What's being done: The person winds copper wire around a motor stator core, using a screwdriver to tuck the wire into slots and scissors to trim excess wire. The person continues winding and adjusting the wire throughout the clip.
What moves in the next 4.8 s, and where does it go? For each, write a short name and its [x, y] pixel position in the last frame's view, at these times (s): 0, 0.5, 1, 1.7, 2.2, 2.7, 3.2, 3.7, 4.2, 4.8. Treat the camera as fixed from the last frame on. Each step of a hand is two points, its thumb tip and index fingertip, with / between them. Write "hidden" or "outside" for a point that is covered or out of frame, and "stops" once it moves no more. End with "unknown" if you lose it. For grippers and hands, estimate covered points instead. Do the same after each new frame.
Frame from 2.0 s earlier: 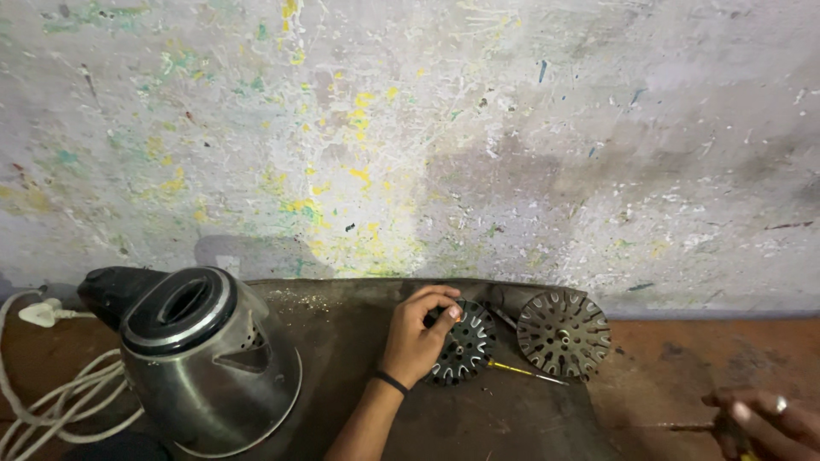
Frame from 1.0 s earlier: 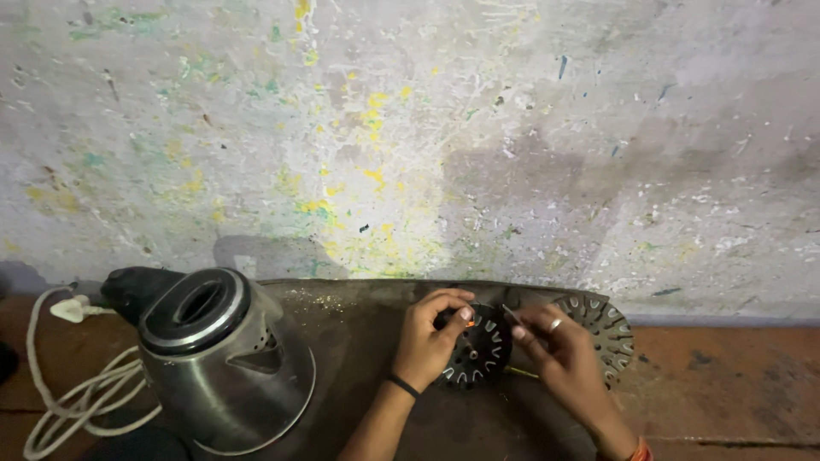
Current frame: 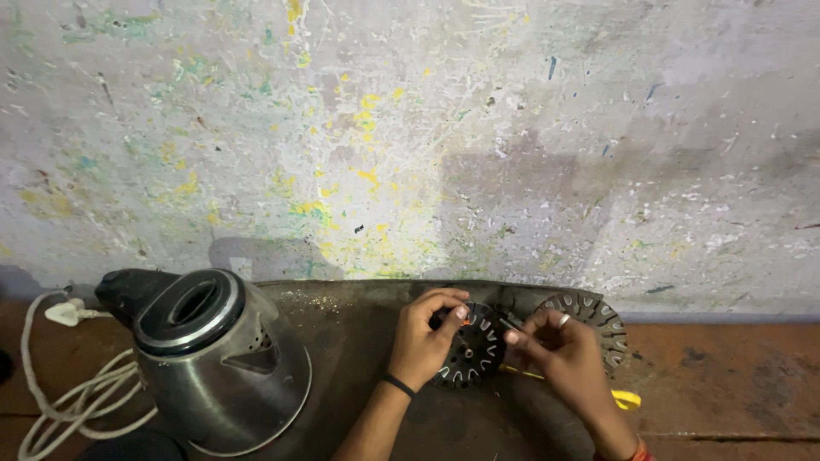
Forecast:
yellow-handled scissors: [566, 361] [560, 360] [551, 355] [539, 307] [543, 315] [557, 316] [550, 321] [588, 323] [564, 255] [539, 261]
left hand: [464, 309]/[462, 306] [464, 311]/[463, 308] [459, 309]/[463, 307] [462, 314]/[462, 308] [465, 307]/[461, 301] [460, 308]/[462, 304] [470, 313]/[471, 301] [457, 306]/[464, 305] [463, 310]/[466, 316] [459, 315]/[459, 325]
right hand: [512, 339]/[520, 342] [525, 333]/[547, 337] [476, 333]/[505, 323] [471, 310]/[487, 309] [473, 306]/[489, 313] [479, 302]/[495, 307] [478, 306]/[496, 315] [545, 264]/[544, 293] [483, 320]/[506, 286] [471, 331]/[481, 305]

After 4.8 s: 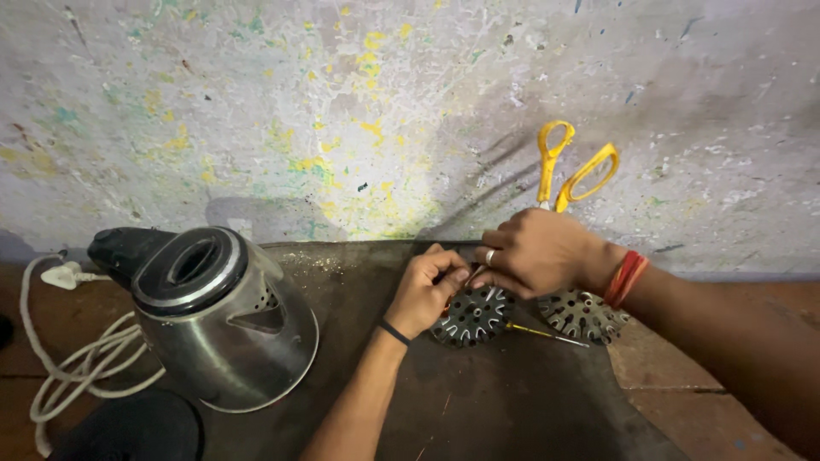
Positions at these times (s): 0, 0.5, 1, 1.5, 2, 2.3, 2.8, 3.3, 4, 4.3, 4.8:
yellow-handled scissors: [551, 213] [574, 360] [529, 348] [635, 279] [576, 192] [524, 198] [578, 198] [565, 354] [541, 336] [591, 318] [669, 298]
left hand: [464, 272]/[463, 282] [466, 259]/[462, 255] [472, 270]/[473, 260] [450, 256]/[454, 261] [462, 274]/[465, 285] [463, 279]/[476, 273] [454, 277]/[463, 281] [476, 263]/[475, 263] [467, 269]/[472, 260] [448, 260]/[460, 261] [433, 271]/[452, 265]
right hand: [479, 286]/[488, 261] [509, 275]/[541, 316] [492, 255]/[498, 298] [617, 184]/[619, 226] [501, 279]/[515, 235] [480, 287]/[473, 259] [522, 293]/[544, 264] [506, 263]/[543, 307] [484, 255]/[492, 304] [545, 252]/[556, 276] [544, 292]/[587, 294]

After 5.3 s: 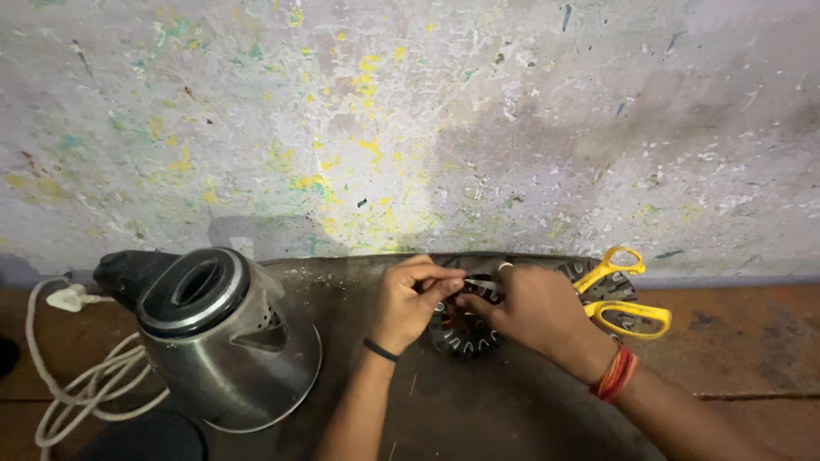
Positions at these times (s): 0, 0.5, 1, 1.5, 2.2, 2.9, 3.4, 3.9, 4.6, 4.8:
yellow-handled scissors: [566, 297] [550, 298] [559, 307] [631, 223] [530, 221] [586, 352] [563, 345] [731, 388] [760, 406] [760, 406]
black stator core with copper windings: [468, 319] [468, 319] [471, 319] [470, 321] [474, 321] [475, 319] [474, 318] [471, 319] [496, 313] [496, 313]
left hand: [460, 285]/[459, 274] [416, 271]/[428, 261] [464, 294]/[467, 279] [475, 284]/[474, 281] [471, 293]/[476, 288] [473, 284]/[472, 280] [468, 281]/[466, 280] [470, 276]/[467, 271] [468, 280]/[458, 269] [469, 268]/[466, 279]
right hand: [464, 304]/[502, 296] [454, 288]/[491, 300] [472, 279]/[501, 297] [528, 240]/[581, 245] [486, 312]/[497, 280] [497, 289]/[536, 324] [492, 265]/[517, 306] [718, 357]/[750, 368] [494, 294]/[494, 287] [493, 290]/[492, 282]

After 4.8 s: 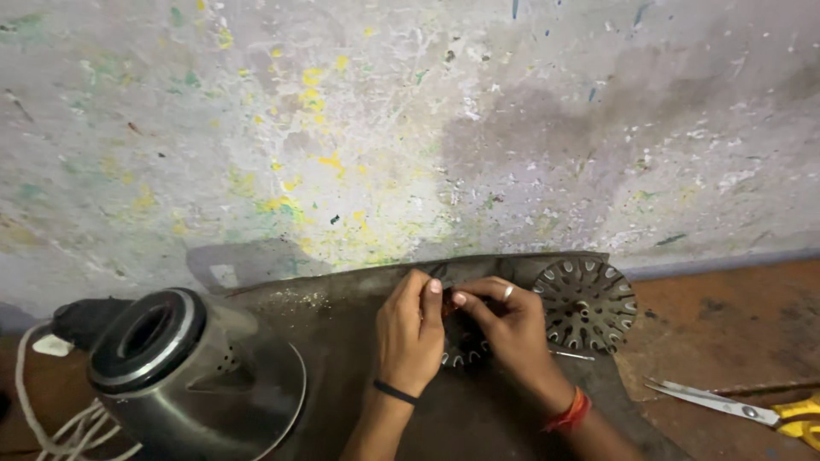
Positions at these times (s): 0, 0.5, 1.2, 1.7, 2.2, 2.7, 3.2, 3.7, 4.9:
black stator core with copper windings: [460, 328] [460, 328] [460, 328] [460, 328] [460, 328] [436, 333] [428, 338] [419, 339] [425, 342]
left hand: [431, 279]/[431, 290] [377, 274]/[359, 275] [435, 283]/[422, 274] [444, 296]/[433, 282] [448, 298]/[443, 294] [443, 300]/[439, 299] [436, 298]/[436, 291] [435, 296]/[438, 285] [431, 302]/[435, 296]
right hand: [461, 299]/[460, 291] [445, 309]/[446, 299] [454, 287]/[451, 285] [456, 284]/[453, 282] [458, 283]/[454, 283] [483, 285]/[478, 267] [465, 299]/[450, 283] [458, 296]/[458, 288] [467, 298]/[476, 290]

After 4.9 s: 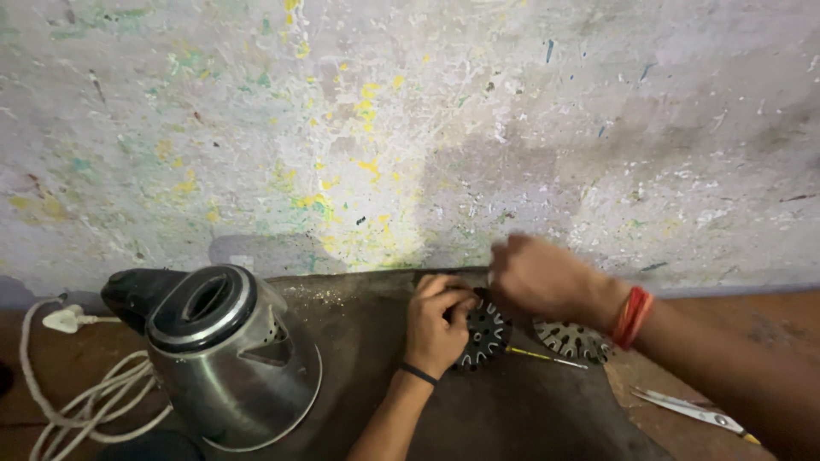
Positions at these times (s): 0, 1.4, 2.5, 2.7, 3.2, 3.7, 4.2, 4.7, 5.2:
left hand: [466, 299]/[471, 294] [464, 304]/[473, 298] [471, 300]/[471, 297] [472, 300]/[471, 298] [476, 300]/[474, 297] [473, 302]/[476, 295] [469, 301]/[472, 298] [449, 287]/[456, 279] [476, 300]/[473, 295]
right hand: [502, 296]/[511, 290] [490, 326]/[503, 319] [513, 275]/[511, 277] [553, 274]/[551, 263] [520, 306]/[497, 284] [497, 314]/[509, 308] [524, 265]/[520, 265] [464, 333]/[475, 318] [486, 366]/[489, 363]

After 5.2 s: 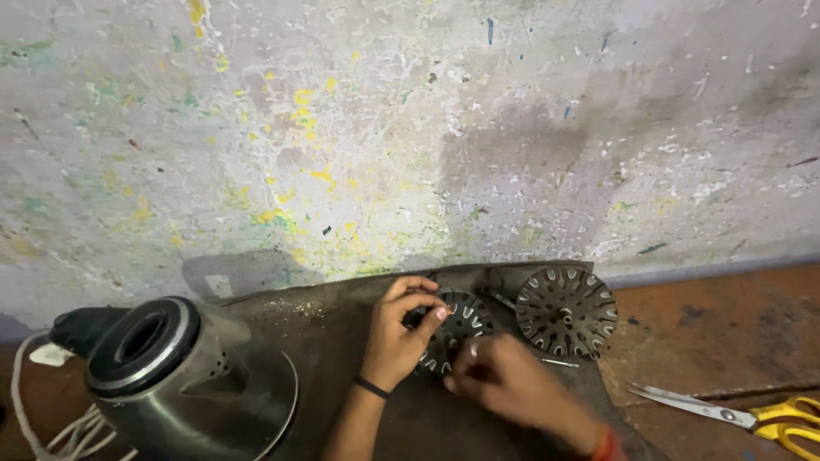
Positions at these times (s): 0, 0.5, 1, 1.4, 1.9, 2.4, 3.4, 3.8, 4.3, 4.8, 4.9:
thin copper wire: hidden [525, 410] [507, 369] [499, 367] [481, 417] [481, 423] [480, 423] [485, 420] [452, 307] [431, 325] [432, 326]
left hand: [444, 312]/[442, 306] [428, 324]/[444, 299] [443, 323]/[446, 314] [424, 294]/[431, 276] [440, 312]/[433, 304] [450, 336]/[440, 335] [436, 303]/[441, 289] [421, 290]/[440, 304] [417, 289]/[429, 291] [416, 303]/[435, 288] [414, 305]/[433, 290]
right hand: [459, 383]/[464, 378] [501, 287]/[509, 305] [460, 275]/[460, 276] [451, 282]/[451, 287] [450, 287]/[448, 290] [450, 298]/[448, 297] [462, 294]/[451, 295] [457, 293]/[449, 293] [438, 271]/[446, 278] [448, 319]/[452, 313] [453, 326]/[455, 321]

